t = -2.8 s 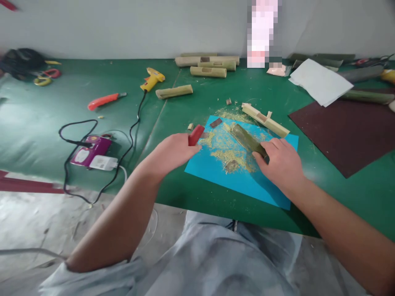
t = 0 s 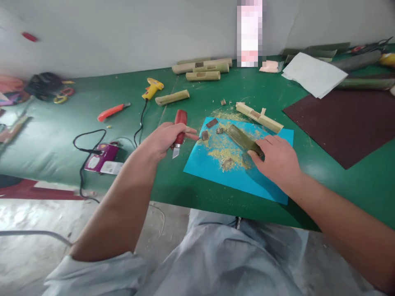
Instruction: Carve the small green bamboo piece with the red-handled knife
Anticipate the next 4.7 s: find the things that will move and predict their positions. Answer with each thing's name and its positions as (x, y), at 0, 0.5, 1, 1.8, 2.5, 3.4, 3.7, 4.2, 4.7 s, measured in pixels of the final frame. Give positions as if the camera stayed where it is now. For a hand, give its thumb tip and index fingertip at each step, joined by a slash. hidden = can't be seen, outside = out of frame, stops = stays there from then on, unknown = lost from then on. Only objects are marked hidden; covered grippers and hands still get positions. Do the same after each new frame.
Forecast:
red-handled knife: (185, 130) (185, 132) (184, 131) (191, 123) (194, 113) (185, 109) (183, 106) (179, 103) (177, 98)
small green bamboo piece: (244, 141) (245, 142) (245, 142) (257, 128) (266, 120) stops
blue paper sheet: (239, 159) (238, 160) (238, 159) (238, 156) (238, 151) (233, 147) (232, 147) stops
small bamboo chip: (207, 136) (209, 136) (209, 136) (222, 140) (239, 148) (248, 152) (249, 153) (253, 155) hidden
right hand: (252, 150)/(257, 150) (252, 151)/(257, 150) (252, 151)/(257, 150) (263, 139)/(267, 142) (272, 134)/(275, 138) stops

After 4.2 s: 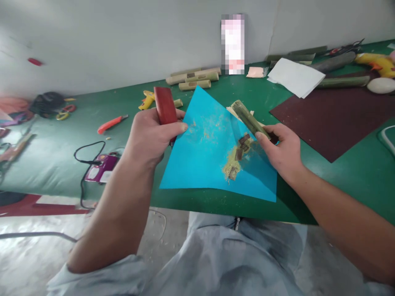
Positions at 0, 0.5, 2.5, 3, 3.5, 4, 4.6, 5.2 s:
red-handled knife: (167, 112) (163, 107) hidden (199, 130) (200, 134) (207, 134) (206, 129) (204, 129)
small green bamboo piece: (250, 121) (251, 121) (220, 143) (225, 145) (225, 146) (227, 149) (224, 148) (223, 148)
blue paper sheet: (219, 148) (217, 148) (222, 159) stops
right hand: (257, 133)/(260, 137) (258, 133)/(260, 136) (227, 150)/(233, 148) (228, 149)/(233, 147) (227, 148)/(229, 147) (225, 149)/(228, 151) stops

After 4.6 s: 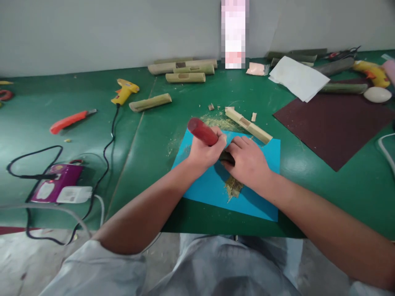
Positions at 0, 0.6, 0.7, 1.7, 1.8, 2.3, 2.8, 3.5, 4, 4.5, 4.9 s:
red-handled knife: (206, 134) (203, 135) (203, 134) (205, 127) (198, 122) (196, 123) (201, 127) (198, 130) (194, 124) stops
left hand: (226, 138)/(217, 146) (222, 135)/(218, 142) (222, 132)/(216, 141) (221, 131)/(214, 140) (219, 130)/(212, 139) (220, 125)/(214, 138) (226, 129)/(215, 140) (222, 123)/(212, 141) (217, 115)/(212, 137) (216, 121)/(210, 139) (217, 117)/(214, 137)

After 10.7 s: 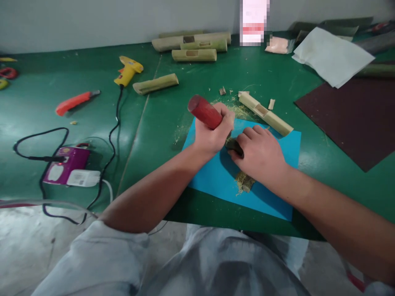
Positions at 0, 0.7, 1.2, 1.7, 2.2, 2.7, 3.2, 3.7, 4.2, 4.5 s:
red-handled knife: (208, 114) (207, 108) (214, 107) (204, 108) (209, 109) (207, 106) (213, 106) (209, 106) (201, 103) (206, 107)
left hand: (241, 106)/(227, 130) (235, 99)/(227, 123) (238, 108)/(227, 129) (234, 99)/(226, 125) (237, 108)/(228, 126) (233, 104)/(227, 123) (238, 111)/(226, 128) (238, 104)/(231, 123) (232, 106)/(221, 126) (234, 107)/(226, 124)

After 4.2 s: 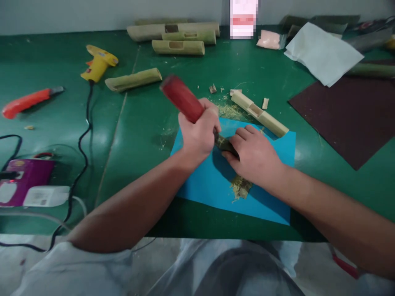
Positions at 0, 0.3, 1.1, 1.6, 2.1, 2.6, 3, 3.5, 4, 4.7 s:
red-handled knife: (188, 104) (194, 109) (190, 105) (194, 110) (200, 109) (196, 106) (198, 108) (193, 110) (203, 113) (195, 110)
left hand: (225, 107)/(213, 129) (226, 109)/(218, 127) (224, 104)/(216, 124) (229, 105)/(220, 128) (232, 109)/(220, 128) (228, 104)/(220, 125) (229, 107)/(222, 125) (227, 101)/(218, 128) (232, 113)/(222, 132) (227, 112)/(221, 132)

